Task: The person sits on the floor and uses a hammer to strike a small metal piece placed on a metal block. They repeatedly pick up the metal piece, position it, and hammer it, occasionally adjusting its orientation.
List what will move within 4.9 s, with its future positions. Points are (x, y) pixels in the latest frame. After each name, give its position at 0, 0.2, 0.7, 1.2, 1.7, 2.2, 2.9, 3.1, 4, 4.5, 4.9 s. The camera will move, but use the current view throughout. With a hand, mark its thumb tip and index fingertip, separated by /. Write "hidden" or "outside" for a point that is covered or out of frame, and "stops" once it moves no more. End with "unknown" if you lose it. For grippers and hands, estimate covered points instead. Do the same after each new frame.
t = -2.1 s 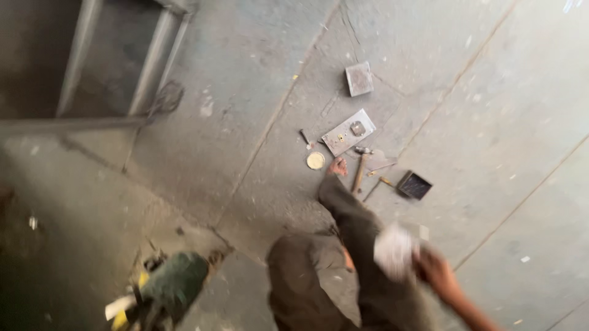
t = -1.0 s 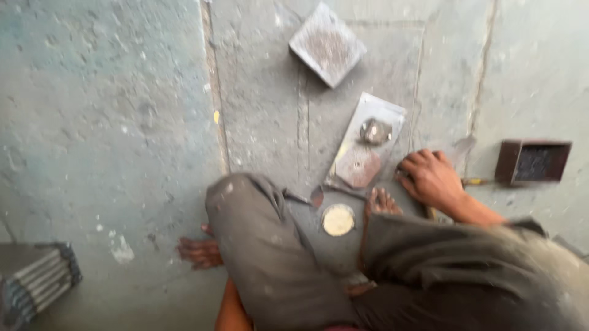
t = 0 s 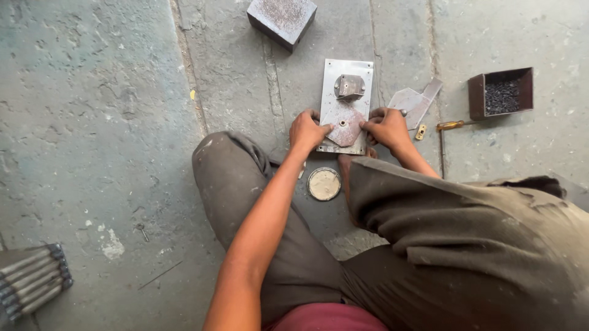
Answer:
rusty octagonal metal piece with bent tab: (343, 124) (342, 121) (345, 111) (351, 107) (350, 104) (348, 92) (349, 91) (334, 96) outside (288, 71) (287, 78)
wooden-handled ball-peen hammer: (362, 184) (362, 184) (362, 184) (362, 184) (362, 184) (362, 184) (362, 184) (362, 184) (362, 184) (397, 138) (396, 129)
square metal block: (282, 18) (282, 18) (282, 18) (282, 18) (282, 18) (282, 18) (282, 18) (282, 18) (282, 45) (284, 71) (284, 71)
rectangular silver lock plate: (345, 107) (344, 104) (347, 95) (351, 92) (349, 92) (346, 87) (344, 88) (342, 93) (344, 102) stops
left hand: (333, 125)/(317, 118) (332, 122)/(317, 120) (330, 122)/(317, 124) (328, 123)/(319, 124) (329, 122)/(318, 116) (326, 124)/(316, 121) (328, 123)/(320, 126) (310, 116)/(304, 117) (270, 32)/(264, 27) (288, 84)/(261, 89) (285, 86)/(264, 94)
right hand: (363, 123)/(369, 119) (361, 125)/(367, 125) (357, 125)/(365, 127) (357, 117)/(366, 123) (362, 103)/(364, 88) (345, 94)/(343, 88) (351, 93)/(347, 77) (343, 106)/(341, 74) (277, 93)/(297, 42) (404, 171)/(425, 160) (405, 163)/(400, 162)

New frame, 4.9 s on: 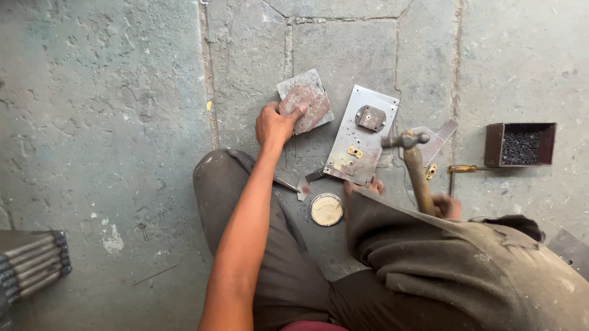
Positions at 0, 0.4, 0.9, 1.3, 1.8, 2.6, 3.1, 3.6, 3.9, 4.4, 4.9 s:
rusty octagonal metal piece with bent tab: (305, 108) (303, 111) (301, 112) (300, 111) (300, 110) (298, 107) (297, 104) (296, 103) (296, 109) (294, 104) (292, 102)
wooden-handled ball-peen hammer: (414, 167) (370, 115) (364, 115) (383, 102) (359, 112) (375, 112) (367, 118) (350, 135) (367, 132) (361, 119) (338, 106)
left hand: (306, 108)/(284, 112) (304, 112)/(280, 112) (303, 111)/(281, 111) (301, 110)/(281, 114) (300, 109)/(281, 112) (298, 112)/(278, 111) (296, 106)/(278, 108) (297, 105)/(277, 104) (296, 106)/(274, 102) (293, 106)/(275, 106) (291, 104)/(271, 103)
right hand: (422, 198)/(417, 195) (368, 148)/(384, 112) (373, 145)/(383, 111) (382, 130)/(393, 100) (368, 132)/(381, 103) (368, 138)/(383, 115) (365, 135)/(379, 110) (350, 154)/(358, 129) (358, 148)/(373, 124) (354, 142)/(366, 115) (349, 140)/(345, 110)

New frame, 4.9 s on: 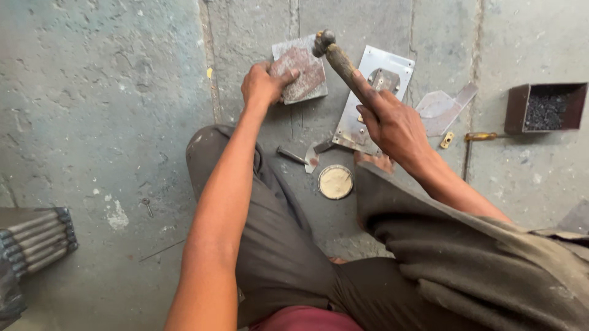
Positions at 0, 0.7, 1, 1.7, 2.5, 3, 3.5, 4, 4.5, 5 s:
rusty octagonal metal piece with bent tab: (297, 74) (379, 116) (376, 122) (367, 122) (366, 120) (366, 121) (366, 120) (366, 119) (369, 119) (354, 68)
wooden-handled ball-peen hammer: (350, 75) (472, 108) (472, 108) (472, 108) (472, 108) (472, 108) (472, 108) (472, 108) (472, 108) (463, 97)
yellow-handled screwdriver: (484, 136) (475, 131) (440, 123) stops
left hand: (296, 75)/(275, 76) (385, 145)/(394, 125) (359, 118)/(348, 111) (361, 118)/(343, 114) (359, 117)/(344, 115) (361, 113)/(343, 114) (361, 114)/(343, 115) (361, 112)/(344, 112) (366, 124)/(344, 105) (327, 88)/(346, 68)
right hand: (361, 114)/(358, 80) (410, 114)/(401, 110) (390, 113)/(396, 106) (385, 119)/(397, 116) (383, 112)/(393, 121) (384, 121)/(391, 120) (384, 118)/(390, 120) (383, 113)/(390, 119) (407, 107)/(416, 106) (454, 116)/(471, 112)

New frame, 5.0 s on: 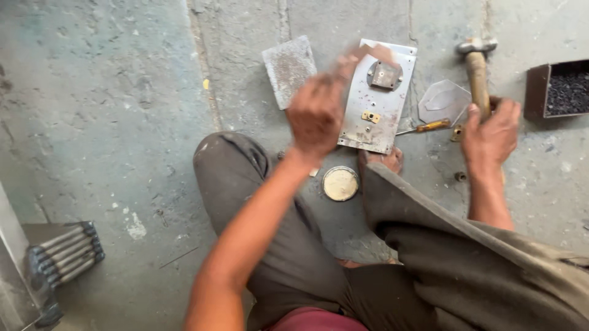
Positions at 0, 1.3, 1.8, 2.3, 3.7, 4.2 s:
rusty octagonal metal piece with bent tab: (357, 61) (297, 59) (295, 62) (293, 60) (290, 65) (290, 39)
wooden-handled ball-peen hammer: (479, 87) (362, 75) (362, 81) (355, 97) (359, 89) (451, 71)
left hand: (329, 83)/(348, 61) (298, 69)/(270, 71) (296, 66)/(272, 72) (296, 66)/(269, 68) (291, 70)/(268, 71) (286, 65)/(277, 57)
right hand: (473, 105)/(492, 100) (380, 99)/(396, 59) (357, 105)/(367, 71) (353, 125)/(365, 90) (353, 108)/(363, 71) (436, 102)/(462, 63)

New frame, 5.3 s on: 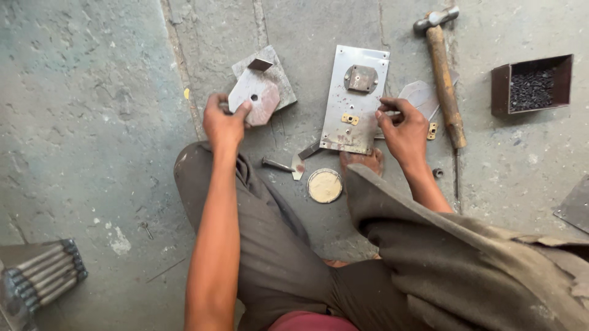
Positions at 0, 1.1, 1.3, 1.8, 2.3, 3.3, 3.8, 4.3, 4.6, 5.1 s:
rusty octagonal metal piece with bent tab: (254, 97) (348, 122) (347, 122) (347, 121) (349, 119) (273, 83) stops
wooden-handled ball-peen hammer: (443, 74) (443, 74) (443, 74) (443, 74) (443, 74) (443, 74) (438, 69) (409, 46) (334, 93) (376, 87)
left hand: (251, 102)/(233, 97) (339, 114)/(324, 116) (340, 113)/(324, 116) (341, 111)/(324, 117) (340, 106)/(323, 114) (298, 107)/(255, 46) (298, 99)/(248, 48) (295, 101)/(250, 48) stops
right hand: (379, 113)/(383, 99) (369, 116)/(376, 110) (368, 117)/(375, 111) (369, 118)/(374, 109) (356, 92)/(355, 82) (287, 70)/(287, 63) (435, 101)/(453, 94) (396, 113)/(415, 84) (342, 127)/(348, 113) (353, 131)/(361, 109)

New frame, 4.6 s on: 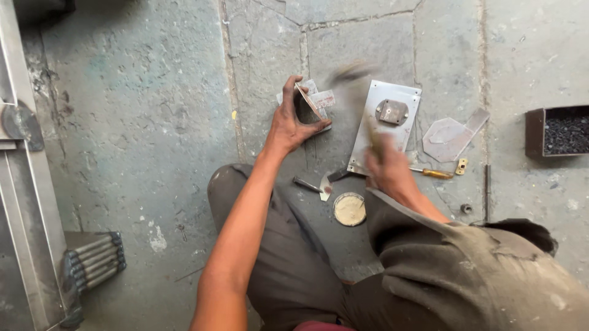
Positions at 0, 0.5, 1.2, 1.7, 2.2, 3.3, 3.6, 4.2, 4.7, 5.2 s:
wooden-handled ball-peen hammer: (367, 118) (406, 114) (534, 83) (357, 129) (354, 114) (363, 117) (408, 115) (355, 109) (397, 86) (349, 123)
right hand: (373, 150)/(380, 137) (382, 154)/(392, 134) (460, 126)/(469, 125) (373, 160)/(384, 150) (370, 156)/(381, 144) (368, 150)/(373, 155) (398, 135)/(388, 146) (378, 162)/(381, 126) (395, 141)/(413, 105) (355, 155)/(357, 129)

